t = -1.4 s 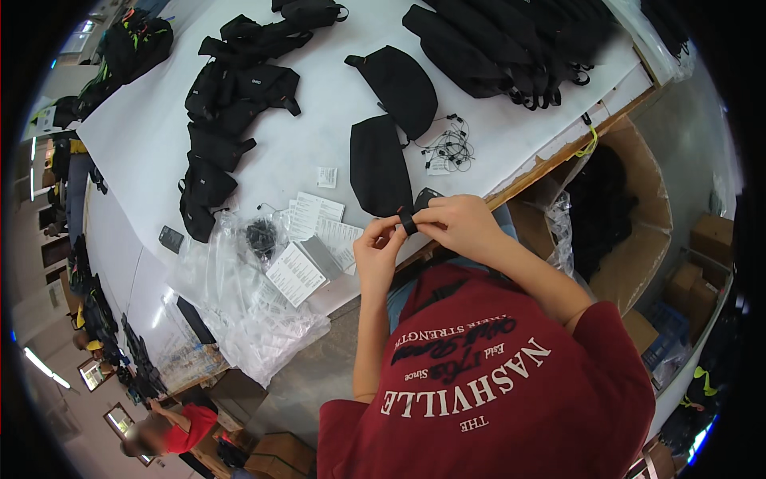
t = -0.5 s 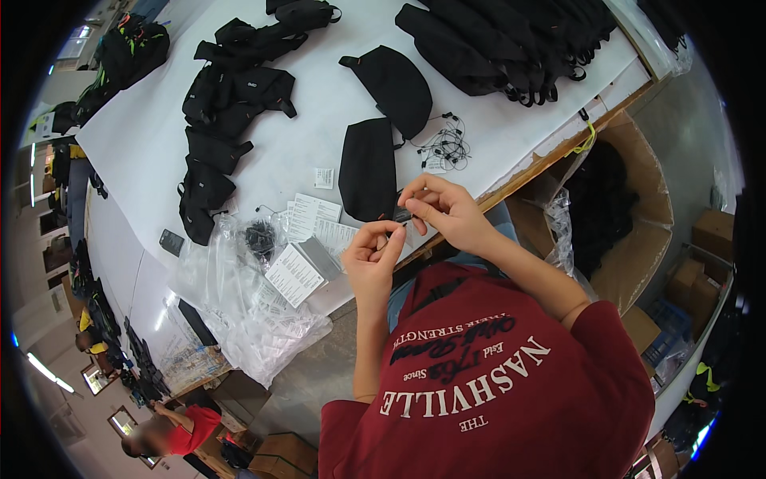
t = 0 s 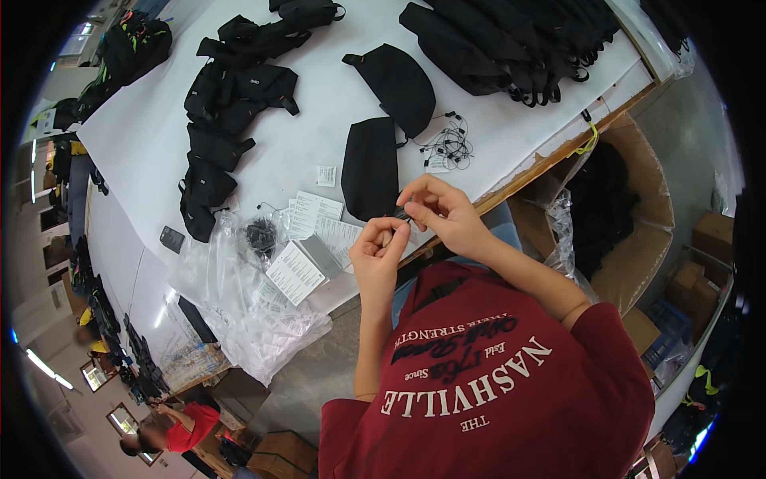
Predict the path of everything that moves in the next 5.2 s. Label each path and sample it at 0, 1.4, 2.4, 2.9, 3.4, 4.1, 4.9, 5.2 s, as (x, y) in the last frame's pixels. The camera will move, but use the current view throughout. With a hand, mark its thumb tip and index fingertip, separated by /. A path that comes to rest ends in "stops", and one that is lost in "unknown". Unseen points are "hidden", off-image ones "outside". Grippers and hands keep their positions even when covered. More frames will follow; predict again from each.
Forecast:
black zip pouch: (370, 169) (402, 188) (414, 273) (422, 278) (419, 257) (438, 266) (434, 236) (427, 251)
black and white hang tag: hidden (479, 257) (514, 276) (491, 305) (572, 165) (512, 129) (420, 195) hidden
left hand: (405, 226)/(403, 227) (399, 236)/(403, 215) (411, 293)/(402, 283) (417, 306)/(406, 293) (406, 280)/(397, 273) (423, 289)/(414, 278) (427, 265)/(418, 249) (431, 278)/(427, 262)
right hand: (408, 212)/(404, 206) (429, 220)/(440, 212) (463, 243)/(453, 239) (503, 339)/(457, 275) (548, 180)/(546, 161) (527, 130)/(511, 139) (442, 202)/(450, 199) (441, 261)/(449, 247)

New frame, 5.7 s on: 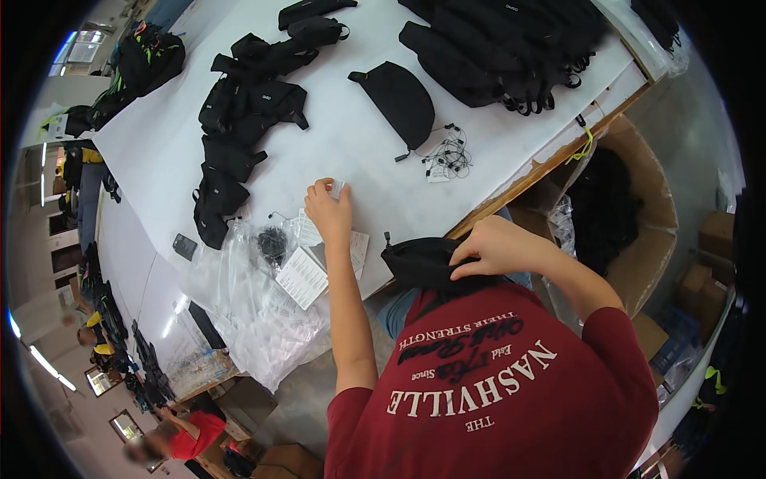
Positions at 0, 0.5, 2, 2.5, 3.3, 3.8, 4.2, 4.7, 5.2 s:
black zip pouch: (429, 262) (419, 221) (417, 227) (408, 222) (353, 195) (405, 220) (432, 175) (508, 22) (500, 24)
left hand: (343, 188)/(327, 178) (348, 190)/(329, 181) (411, 233)/(420, 207) (399, 219)/(417, 205) (330, 201)/(346, 183) (356, 239)/(329, 202) (345, 229)/(334, 206) (306, 264)/(271, 272) (302, 276)/(277, 279)
right hand: (456, 280)/(458, 265) (456, 249)/(463, 235) (435, 174)/(424, 146) (430, 202)/(429, 192) (424, 242)/(418, 206) (445, 223)/(433, 183) (496, 171)/(473, 141) (520, 33)/(520, 16) (467, 153)/(473, 149)

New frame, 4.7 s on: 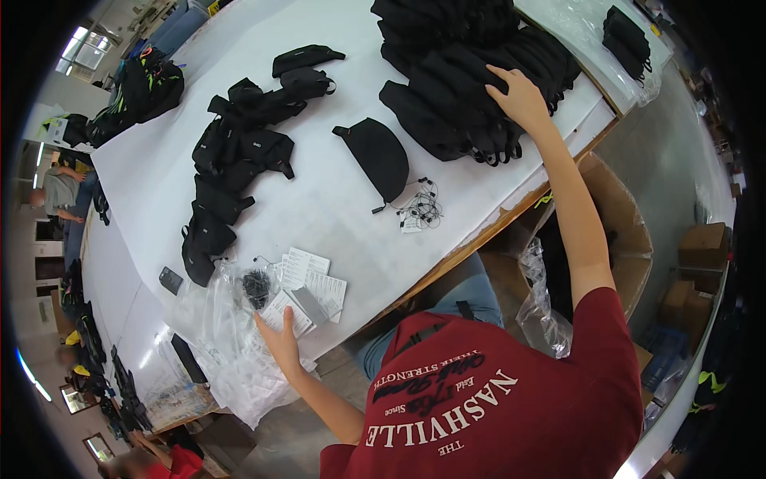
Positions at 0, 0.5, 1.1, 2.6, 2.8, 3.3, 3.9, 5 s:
black and white hang tag: (285, 315) (282, 320) (265, 333) (340, 297) (354, 289) (375, 280) (387, 278) (392, 285)
thin black tag cord: hidden hidden (476, 184) (438, 187) (434, 185) (419, 219) (401, 256) (405, 266)
left hand: (288, 308)/(253, 313) (284, 319)/(259, 321) (257, 328)/(244, 327) (357, 297)/(347, 280) (370, 288)/(367, 270) (383, 274)/(381, 264) (399, 279)/(390, 263) (402, 286)/(392, 273)
right hand: (489, 87)/(490, 69) (438, 205)/(444, 200) (495, 175)/(497, 177) (443, 177)/(443, 186) (442, 183)/(444, 186) (428, 227)/(428, 228) (407, 257)/(404, 249) (411, 268)/(411, 259)

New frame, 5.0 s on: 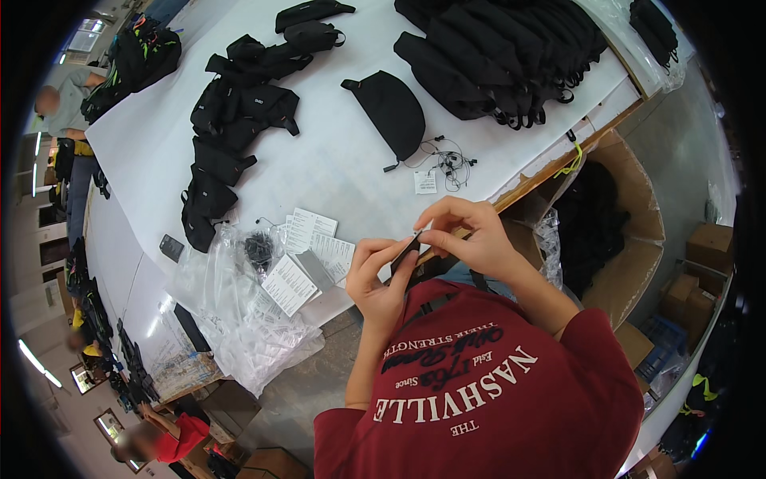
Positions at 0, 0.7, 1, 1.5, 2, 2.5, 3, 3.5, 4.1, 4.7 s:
black zip pouch: (393, 113) (393, 113) (393, 113) (355, 120) (372, 210) (376, 204) (380, 205) stops
black and white hang tag: (405, 253) (418, 266) (433, 230) (429, 244) (438, 261) (431, 262) (423, 262) (414, 263) (406, 280) (422, 266)
thin black tag cord: (420, 232) (414, 247) (437, 235) (436, 232) (441, 235) (428, 239) (413, 244) (396, 250) (410, 262) (416, 251)
left hand: (415, 254)/(405, 240) (404, 245)/(404, 244) (418, 172)/(407, 161) (327, 144)/(310, 134) (368, 246)/(347, 234) (395, 259)/(392, 252) (398, 259)/(397, 252) (370, 252)/(370, 250) (401, 263)/(399, 260) (408, 263)/(407, 259)
right hand: (426, 235)/(426, 225) (425, 244)/(424, 249) (441, 235)/(441, 241) (439, 248)/(440, 251) (446, 251)/(452, 249) (413, 258)/(415, 252) (412, 258)/(411, 253) (418, 245)/(416, 236) (423, 275)/(420, 263) (423, 228)/(412, 224)

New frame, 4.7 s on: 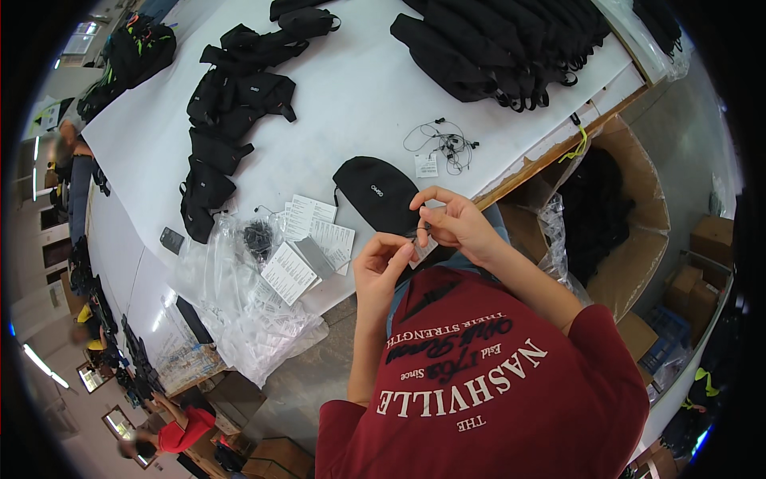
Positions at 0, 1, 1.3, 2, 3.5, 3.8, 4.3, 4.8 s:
black zip pouch: (378, 194) (380, 193) (380, 192) (381, 193) (394, 237) (414, 249) (415, 252) (420, 251)
small white sachet: (426, 165) (426, 165) (426, 165) (426, 165) (426, 165) (426, 165) (425, 150) (432, 150)
left hand: (409, 249)/(409, 244) (409, 242)/(408, 240) (412, 241)/(412, 241) (419, 262)/(413, 263) (397, 261)/(400, 247) (413, 279)/(405, 269) (416, 282)/(407, 272) (421, 281)/(412, 270)
right hand: (425, 212)/(413, 208) (413, 229)/(409, 219) (417, 228)/(411, 218) (411, 248)/(405, 243) (426, 243)/(422, 232) (421, 175)/(425, 175) (435, 162)/(438, 160) (426, 157)/(439, 150)

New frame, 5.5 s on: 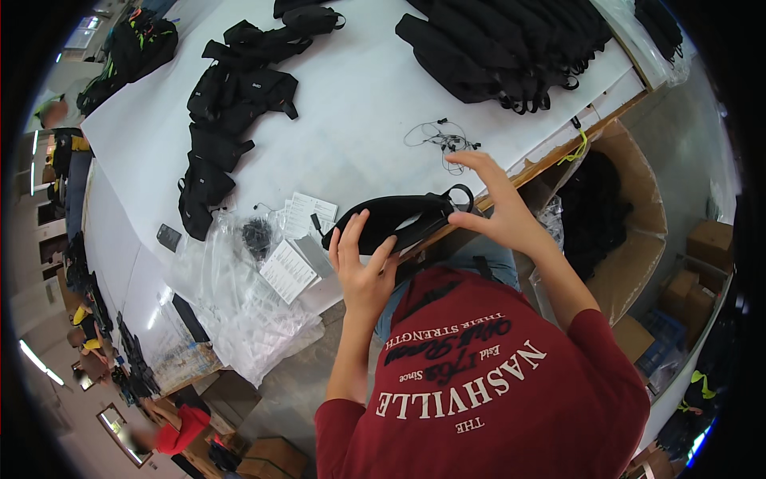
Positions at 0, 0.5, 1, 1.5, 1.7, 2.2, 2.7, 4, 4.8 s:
black zip pouch: (393, 223) (376, 226) (357, 234) (420, 245) (420, 245) (419, 246) (403, 252) (376, 218) (417, 230)
black and white hang tag: hidden hidden (499, 178) (467, 149) (450, 147) (442, 169) hidden hidden hidden
thin black tag cord: hidden (449, 200) (445, 193) (491, 201) (483, 198) (480, 213) hidden hidden hidden
left hand: (394, 252)/(393, 240) (371, 251)/(365, 241) (346, 255)/(339, 246) (408, 266)/(408, 254) unknown
right hand: (453, 219)/(454, 161) (449, 217)/(443, 198) (498, 194)/(499, 183) (475, 135)/(465, 160) (463, 129)/(449, 155) (444, 157)/(453, 188) (430, 267)/(451, 255) (424, 226)/(427, 221) (438, 171)/(436, 155)

